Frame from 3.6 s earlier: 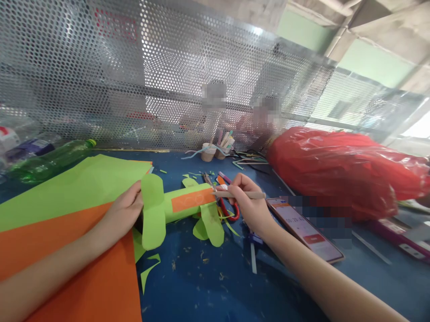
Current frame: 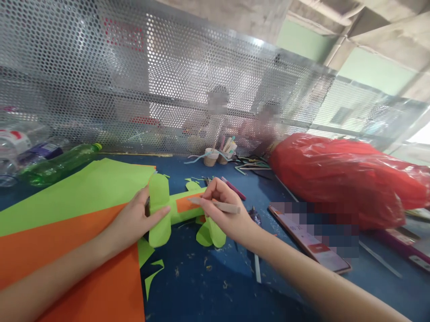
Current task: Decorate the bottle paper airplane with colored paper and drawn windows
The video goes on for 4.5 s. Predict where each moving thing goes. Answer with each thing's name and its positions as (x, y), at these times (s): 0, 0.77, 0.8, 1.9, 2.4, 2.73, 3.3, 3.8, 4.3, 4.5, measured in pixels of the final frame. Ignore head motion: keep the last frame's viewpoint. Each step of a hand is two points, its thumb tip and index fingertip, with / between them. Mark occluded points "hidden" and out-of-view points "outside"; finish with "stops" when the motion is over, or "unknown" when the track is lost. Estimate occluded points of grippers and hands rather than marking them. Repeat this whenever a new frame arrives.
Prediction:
gray marker pen: (215, 205) (231, 192) (234, 190) (209, 205) stops
right hand: (198, 198)/(210, 200) (218, 179)/(226, 191) (222, 176)/(229, 189) (195, 198)/(206, 204) stops

